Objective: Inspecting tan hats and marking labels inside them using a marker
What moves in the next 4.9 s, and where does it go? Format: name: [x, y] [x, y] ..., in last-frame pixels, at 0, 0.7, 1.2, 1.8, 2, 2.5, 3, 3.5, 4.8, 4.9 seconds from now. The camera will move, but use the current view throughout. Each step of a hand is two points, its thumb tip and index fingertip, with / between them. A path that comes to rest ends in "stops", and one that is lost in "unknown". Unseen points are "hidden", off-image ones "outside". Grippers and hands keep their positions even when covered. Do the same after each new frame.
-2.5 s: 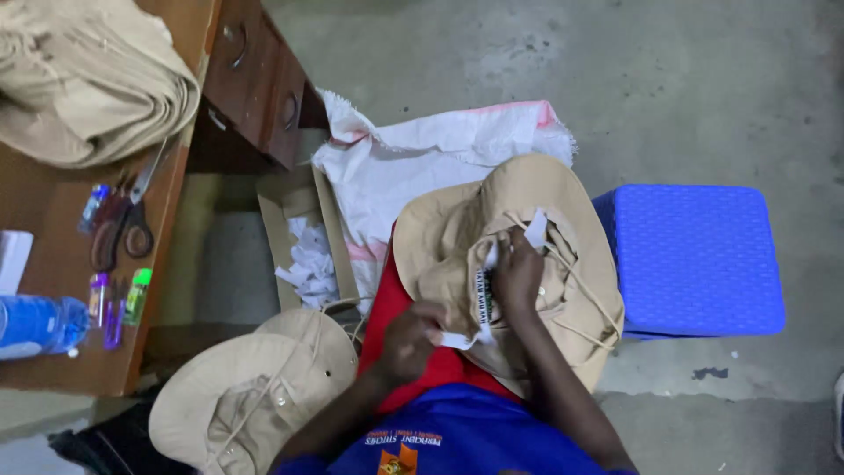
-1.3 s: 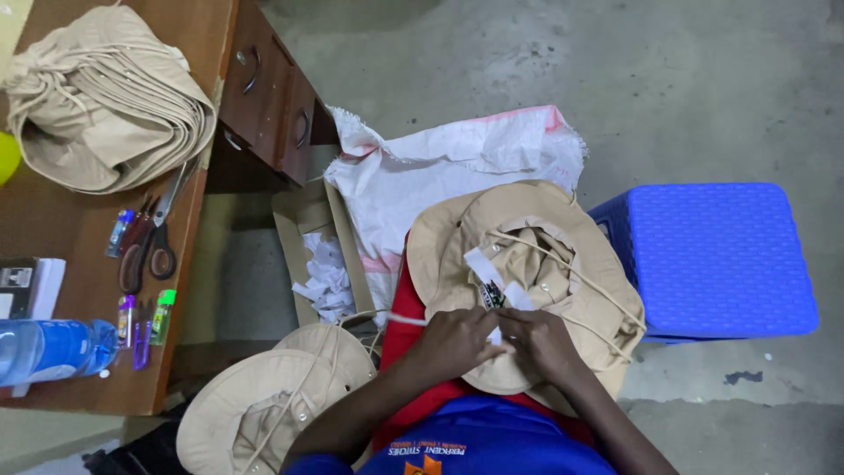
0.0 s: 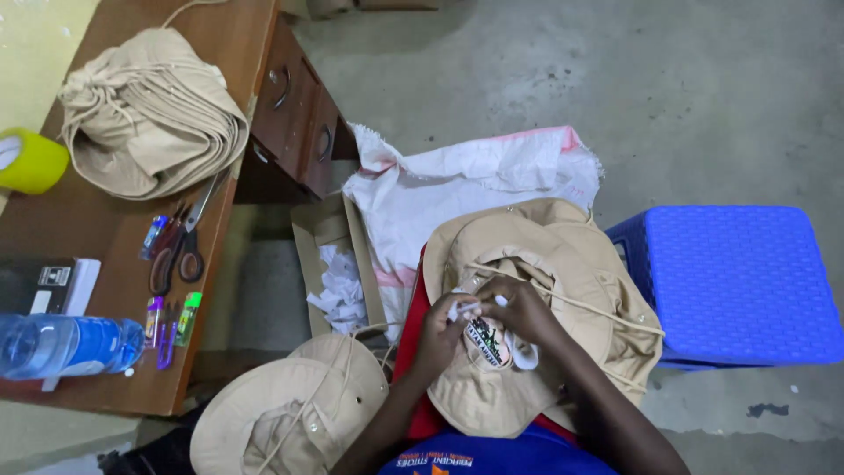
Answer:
tan bucket hat with cord: [512, 317] [515, 314] [515, 318] [512, 319] [521, 318] [522, 317] [503, 319] [303, 452] [280, 413] [280, 413]
white backing paper strip: [512, 336] [523, 323] [526, 348] [527, 356] [535, 360] [530, 354] [588, 295] [551, 316] [417, 287] [411, 282]
left hand: [468, 306]/[468, 292] [490, 311]/[482, 313] [477, 327]/[473, 317] [475, 312]/[491, 292] [481, 309]/[487, 297] [481, 329]/[478, 308] [448, 331]/[450, 331] [288, 462]/[288, 460] [431, 280]/[438, 273] [407, 266]/[407, 261]
right hand: [469, 315]/[474, 301] [520, 283]/[520, 284] [485, 323]/[475, 313] [475, 328]/[479, 315] [482, 330]/[483, 312] [473, 314]/[475, 313] [604, 248]/[605, 261] [545, 282]/[553, 291] [405, 308]/[419, 246] [408, 293]/[418, 242]

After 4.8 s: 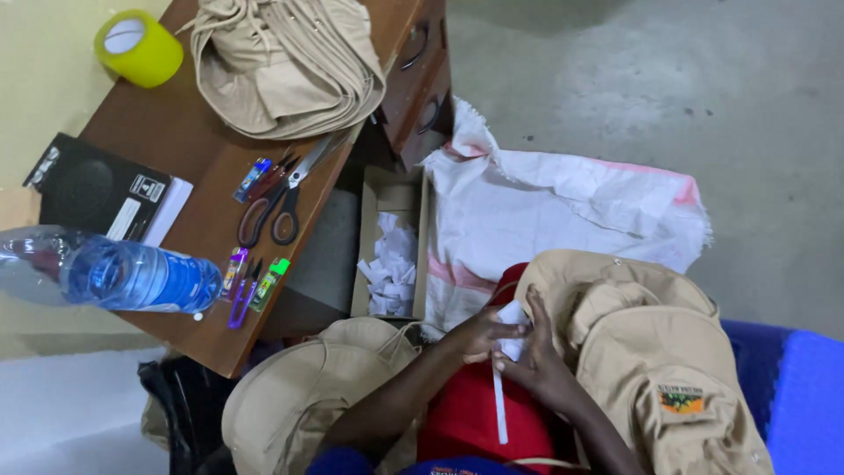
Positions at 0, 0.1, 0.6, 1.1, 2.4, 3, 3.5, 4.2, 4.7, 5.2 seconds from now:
white backing paper strip: [509, 332] [491, 312] [383, 248] hidden hidden hidden hidden hidden hidden hidden
tan bucket hat with embroidered logo: [670, 393] [670, 393] [670, 393] [617, 399] [578, 401] [598, 364] [626, 373] [622, 391] [628, 383] [621, 356]
stack of tan bucket hats: [600, 297] [600, 297] [600, 297] [561, 305] outside stops
left hand: [524, 328]/[531, 320] [493, 295]/[491, 286] [397, 247]/[369, 240] [522, 278]/[516, 261] [540, 421]/[560, 401] outside [637, 469]/[676, 434] outside/[634, 461] [586, 474]/[613, 457] outside
right hand: [497, 358]/[531, 293] [506, 344]/[530, 288] [519, 329]/[520, 310] [670, 350]/[705, 340] [645, 387]/[622, 358] [619, 419]/[610, 417] [617, 443]/[604, 415] outside/[616, 428] outside/[631, 454] [645, 439]/[642, 432]

